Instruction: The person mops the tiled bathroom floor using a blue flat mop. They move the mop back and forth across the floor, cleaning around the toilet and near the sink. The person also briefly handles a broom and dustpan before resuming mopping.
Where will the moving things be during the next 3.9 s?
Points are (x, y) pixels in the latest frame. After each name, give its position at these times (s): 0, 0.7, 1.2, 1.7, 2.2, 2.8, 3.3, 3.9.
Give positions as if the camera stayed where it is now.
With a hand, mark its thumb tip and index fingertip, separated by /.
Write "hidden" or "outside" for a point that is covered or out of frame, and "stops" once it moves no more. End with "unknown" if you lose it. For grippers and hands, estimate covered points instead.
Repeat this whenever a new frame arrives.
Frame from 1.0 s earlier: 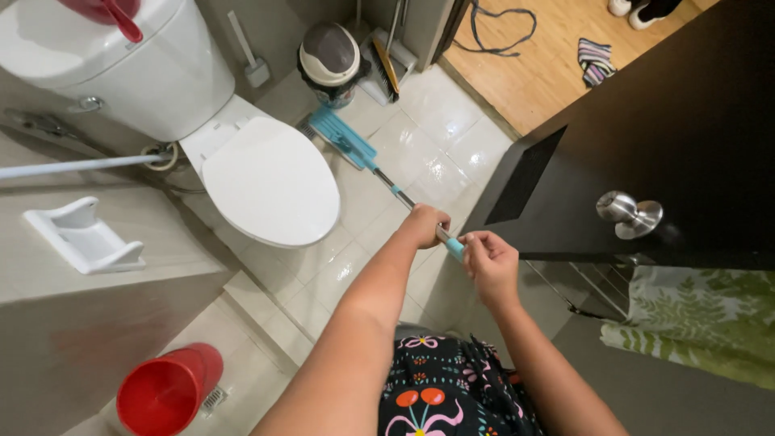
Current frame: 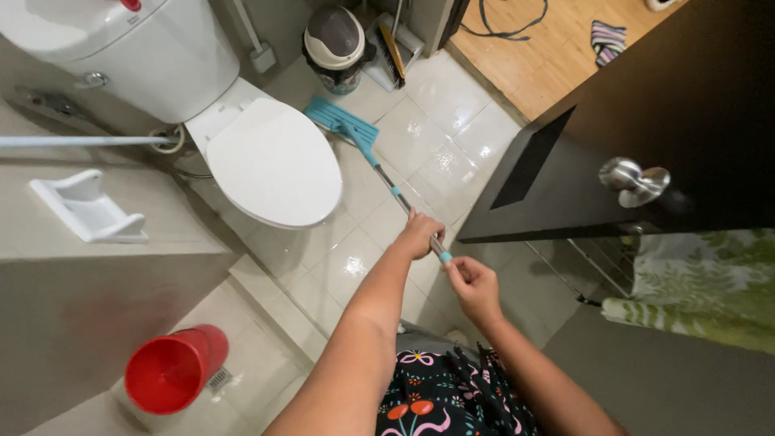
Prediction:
blue flat mop: (379, 170) (427, 227) (439, 242) (417, 238) (401, 197) (386, 181) (410, 201) (436, 258)
left hand: (437, 242)/(438, 241) (489, 282)/(494, 279) (517, 266)/(512, 267) (480, 276)/(478, 275) (458, 235)/(462, 236) (444, 222)/(448, 222) (465, 248)/(466, 244) (526, 287)/(514, 286)
right hand: (450, 267)/(446, 271) (529, 312)/(517, 317) (545, 277)/(536, 282) (498, 303)/(494, 305) (469, 269)/(469, 269) (454, 247)/(454, 248) (481, 265)/(477, 270) (557, 309)/(544, 311)

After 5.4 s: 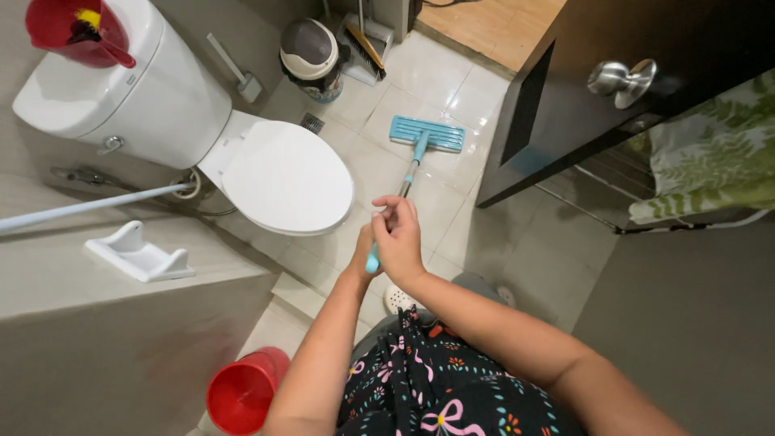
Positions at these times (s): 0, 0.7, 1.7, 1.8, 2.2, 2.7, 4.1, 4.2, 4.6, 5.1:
blue flat mop: (414, 165) (436, 119) (493, 57) (495, 60) (472, 93) (416, 153) (518, 93) (515, 93) (465, 129) (402, 153)
left hand: (401, 239)/(401, 229) (404, 176)/(408, 175) (441, 133)/(450, 141) (451, 142)/(462, 145) (437, 179)/(447, 181) (352, 240)/(363, 245) (481, 178)/(486, 183) (480, 181)/(483, 187) (425, 228)/(430, 231) (347, 247)/(353, 247)
right hand: (378, 214)/(378, 204) (407, 164)/(395, 175) (456, 116)/(449, 122) (460, 117)/(463, 124) (438, 157)/(451, 149) (378, 205)/(394, 199) (486, 150)/(493, 146) (483, 153)/(491, 148) (435, 191)/(449, 183) (373, 209)/(383, 203)

